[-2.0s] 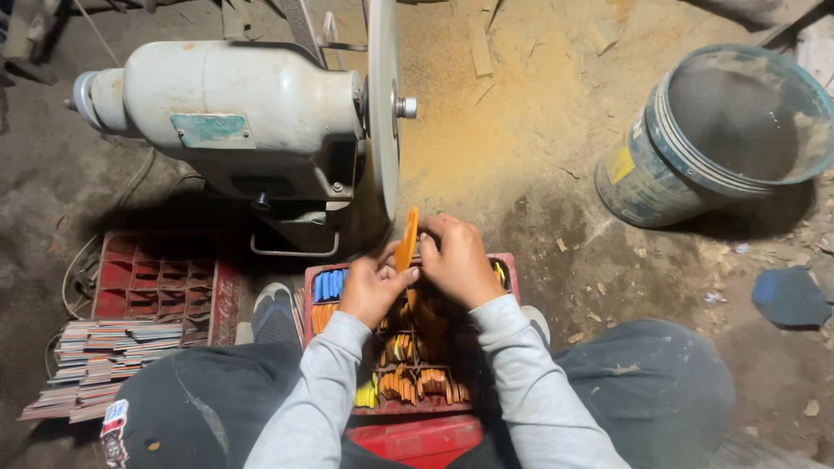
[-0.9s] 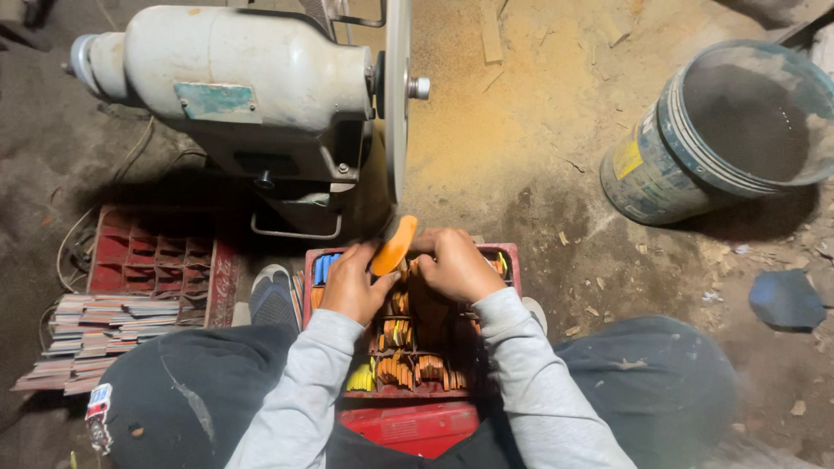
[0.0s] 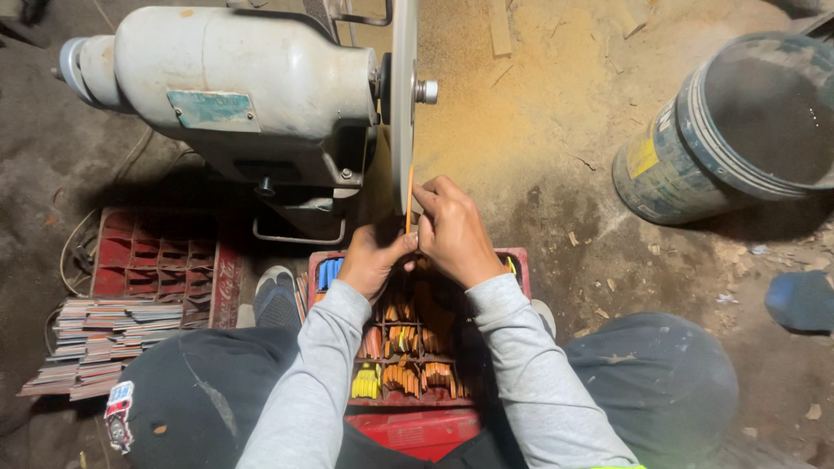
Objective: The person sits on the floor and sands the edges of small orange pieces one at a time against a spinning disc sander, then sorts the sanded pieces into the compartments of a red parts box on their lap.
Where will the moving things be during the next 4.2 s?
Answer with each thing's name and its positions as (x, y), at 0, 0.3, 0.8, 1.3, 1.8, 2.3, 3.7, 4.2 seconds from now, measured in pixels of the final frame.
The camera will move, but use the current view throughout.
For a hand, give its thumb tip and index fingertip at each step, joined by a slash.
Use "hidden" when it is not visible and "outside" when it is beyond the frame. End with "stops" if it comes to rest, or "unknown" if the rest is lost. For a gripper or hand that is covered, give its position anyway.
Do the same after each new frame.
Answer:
curved orange flat piece: (409, 199) (404, 238) (407, 190) (412, 256) (434, 234) (402, 183) (406, 208) (418, 212)
left hand: (418, 234)/(420, 226) (412, 275)/(394, 243) (413, 227)/(413, 217) (424, 290)/(413, 277) (430, 260)/(424, 242) (410, 223)/(413, 227) (408, 245)/(411, 249) (428, 242)/(429, 244)
right hand: (429, 213)/(413, 184) (434, 247)/(411, 234) (428, 208)/(409, 177) (421, 287)/(409, 261) (459, 210)/(443, 213) (429, 211)/(407, 183) (427, 225)/(411, 197) (443, 224)/(426, 205)

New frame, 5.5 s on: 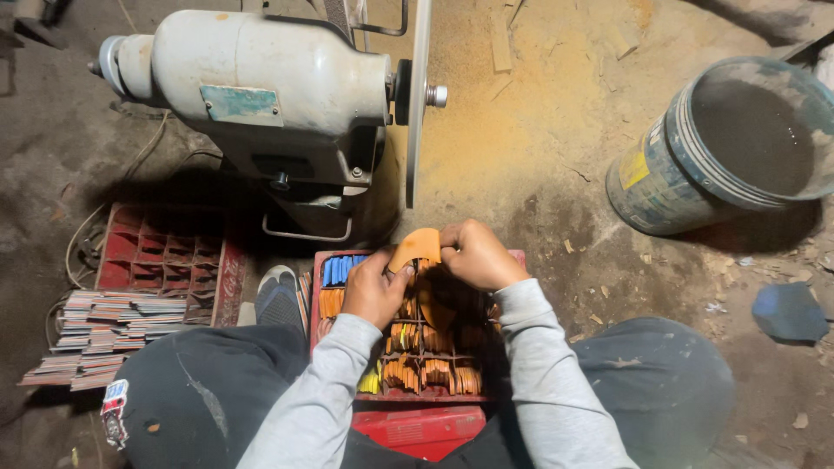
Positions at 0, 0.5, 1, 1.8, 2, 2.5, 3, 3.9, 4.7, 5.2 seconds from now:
curved orange flat piece: (417, 246) (431, 240) (424, 193) (425, 247) (433, 231) (423, 209) (431, 283) (435, 262) (418, 211) (417, 235)
left hand: (409, 266)/(398, 250) (422, 268)/(414, 249) (426, 229)/(423, 239) (420, 273)/(410, 254) (439, 261)/(438, 245) (431, 242)/(428, 249) (411, 291)/(414, 265) (438, 303)/(428, 263) (423, 252)/(422, 235) (422, 275)/(425, 255)
right hand: (443, 248)/(433, 247) (460, 239)/(446, 234) (442, 211)/(425, 191) (461, 259)/(440, 249) (463, 242)/(444, 231) (449, 226)/(432, 203) (457, 265)/(440, 260) (454, 271)/(459, 250) (442, 234)/(425, 202) (443, 251)/(425, 226)

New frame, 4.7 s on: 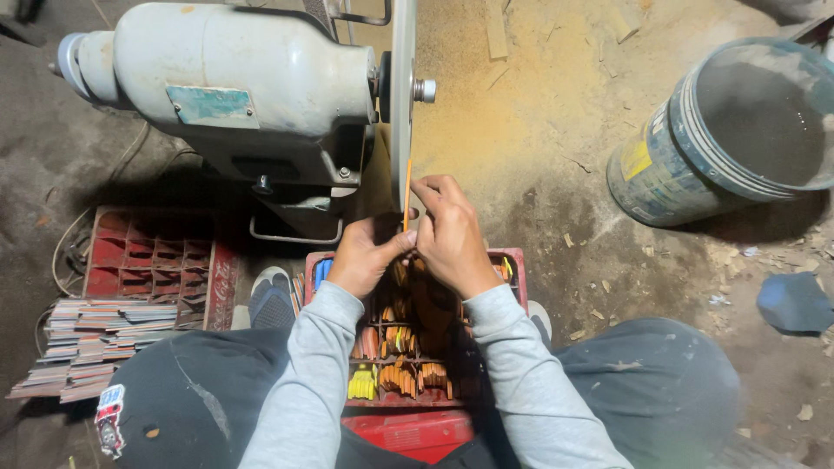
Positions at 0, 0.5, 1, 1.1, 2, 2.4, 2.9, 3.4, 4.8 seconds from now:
curved orange flat piece: (407, 193) (405, 219) (472, 264) (489, 262) hidden hidden hidden hidden (496, 278)
curved orange flat piece: (432, 318) (432, 318) (432, 318) (432, 318) (439, 301) (424, 236) (412, 187) (413, 198) (417, 211)
left hand: (412, 236)/(412, 219) (412, 260)/(415, 239) (437, 303)/(435, 275) (417, 310)/(433, 281) (421, 311)/(419, 291) (415, 265)/(401, 243) (416, 229)/(417, 225) (415, 234)/(417, 232) (413, 242)/(415, 237)
right hand: (431, 216)/(413, 183) (433, 234)/(413, 209) (486, 253)/(482, 237) (504, 252)/(503, 241) (459, 261)/(465, 242) (432, 235)/(430, 222) (433, 214)/(416, 181) (431, 218)/(414, 189) (423, 228)/(411, 199)

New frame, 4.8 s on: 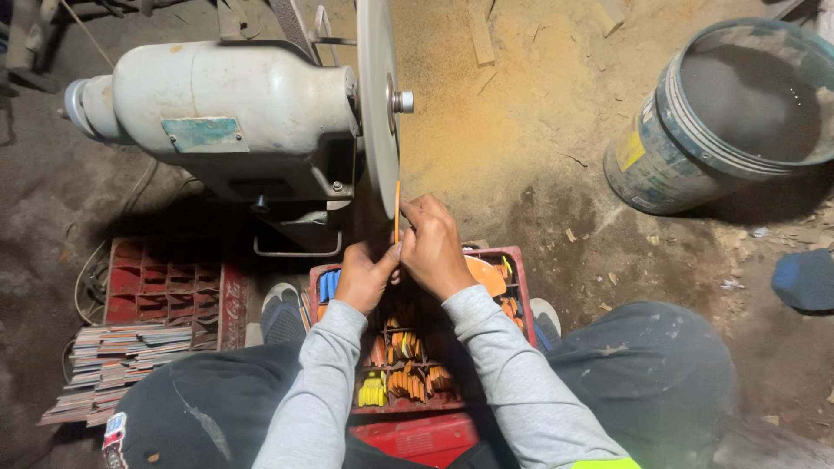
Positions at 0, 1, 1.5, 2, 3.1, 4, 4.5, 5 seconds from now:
curved orange flat piece: (397, 211) (394, 189) (399, 244) (392, 202) (420, 267) (393, 193) (402, 248) (393, 192)
left hand: (404, 244)/(407, 239) (403, 226)/(404, 226) (403, 276)/(391, 254) (402, 236)/(404, 231) (428, 293)/(411, 254) (402, 230)/(405, 224) (415, 279)/(393, 249) (406, 227)/(406, 225)
right hand: (412, 230)/(399, 202) (415, 205)/(398, 177) (420, 248)/(411, 242) (409, 219)/(391, 183) (441, 248)/(438, 232) (417, 207)/(396, 185) (430, 251)/(413, 249) (418, 204)/(397, 185)

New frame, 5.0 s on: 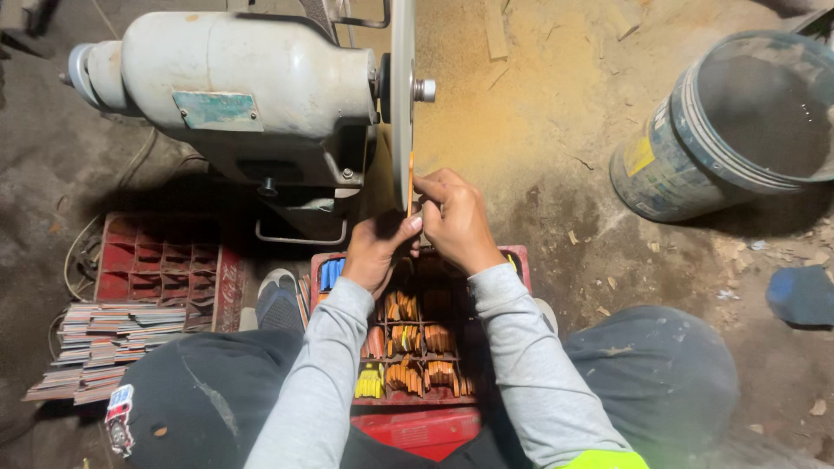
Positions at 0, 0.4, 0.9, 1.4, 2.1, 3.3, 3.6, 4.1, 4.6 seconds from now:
curved orange flat piece: (410, 185) (410, 200) (413, 236) (410, 193) (427, 284) (458, 171) outside outside outside
left hand: (420, 221)/(419, 219) (414, 236)/(416, 230) (419, 269)/(398, 238) (414, 230)/(419, 214) (413, 304)/(419, 261) (482, 199)/(481, 190) outside unknown
right hand: (434, 199)/(414, 178) (433, 214)/(414, 195) (440, 238)/(432, 234) (430, 207)/(414, 187) (452, 285)/(446, 270) (485, 178)/(463, 154) outside unknown

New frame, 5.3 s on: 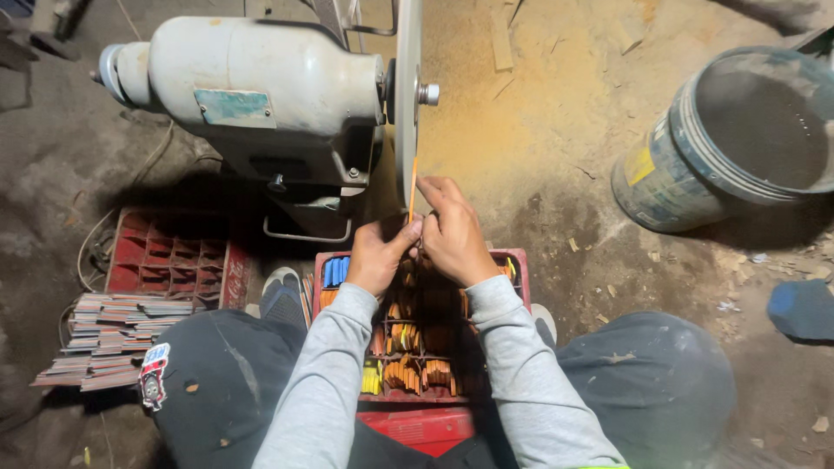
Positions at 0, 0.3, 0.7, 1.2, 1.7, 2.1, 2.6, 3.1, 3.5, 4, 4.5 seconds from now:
curved orange flat piece: (413, 190) (404, 194) (396, 294) (270, 347) (243, 347) (239, 350) (302, 320) (300, 321) hidden hidden hidden
stack of curved orange and white pieces: (310, 305) (310, 305) (310, 305) (310, 305) (310, 305) (310, 305) (310, 305) (311, 309) (314, 315) (278, 331) (263, 350)
left hand: (418, 225)/(421, 224) (409, 223)/(411, 228) (386, 328)/(381, 310) (259, 365)/(260, 346) (237, 352)/(242, 345) (222, 351)/(222, 348) (230, 344)/(230, 340) (254, 353)/(252, 345) (262, 355)/(260, 346) (242, 325)/(253, 312) (241, 332)/(248, 327)
right hand: (434, 214)/(418, 177) (420, 216)/(406, 179) (450, 288)/(428, 278) (284, 349)/(273, 330) (254, 352)/(250, 338) (254, 352)/(258, 347) (307, 314)/(318, 308) (295, 321)/(312, 305) (293, 330)/(317, 321) (245, 351)/(263, 331) (236, 352)/(233, 343)

